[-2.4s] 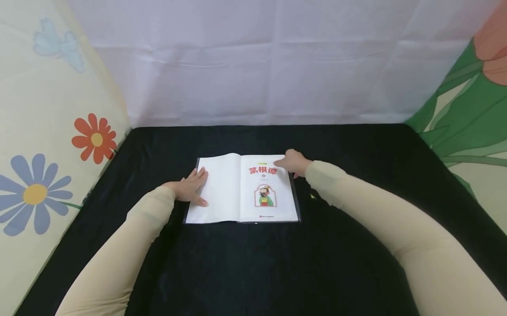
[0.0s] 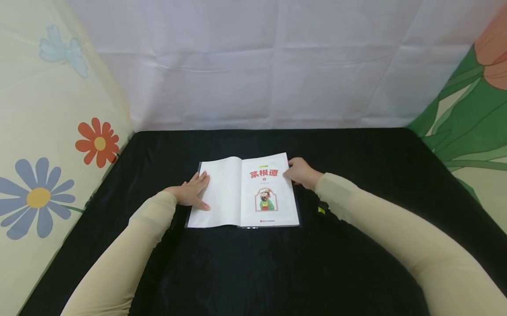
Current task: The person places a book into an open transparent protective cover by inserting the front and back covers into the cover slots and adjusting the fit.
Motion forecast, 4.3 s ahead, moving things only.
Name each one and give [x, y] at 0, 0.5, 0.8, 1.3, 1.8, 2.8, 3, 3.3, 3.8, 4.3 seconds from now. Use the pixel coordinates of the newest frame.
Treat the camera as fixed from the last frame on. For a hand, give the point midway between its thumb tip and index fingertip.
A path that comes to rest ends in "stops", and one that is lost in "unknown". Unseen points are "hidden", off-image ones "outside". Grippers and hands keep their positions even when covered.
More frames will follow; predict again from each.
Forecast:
right hand: [295, 171] [296, 167] [296, 162] [288, 154] [274, 146] [258, 144] [255, 144] [252, 144] stops

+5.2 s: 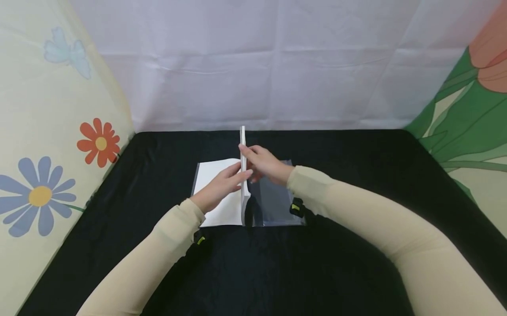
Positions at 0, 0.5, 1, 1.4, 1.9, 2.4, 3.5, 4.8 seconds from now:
left hand: [260, 165] [258, 166] [254, 165] [247, 167] [232, 170] [227, 173] [216, 180] [201, 182]
right hand: [251, 150] [253, 152] [256, 151] [266, 155] [277, 165] [283, 171] [283, 183] [277, 181]

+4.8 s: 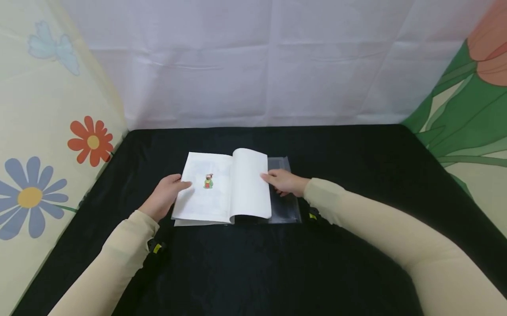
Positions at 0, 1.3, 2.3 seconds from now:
left hand: [195, 181] [252, 181] [264, 192]

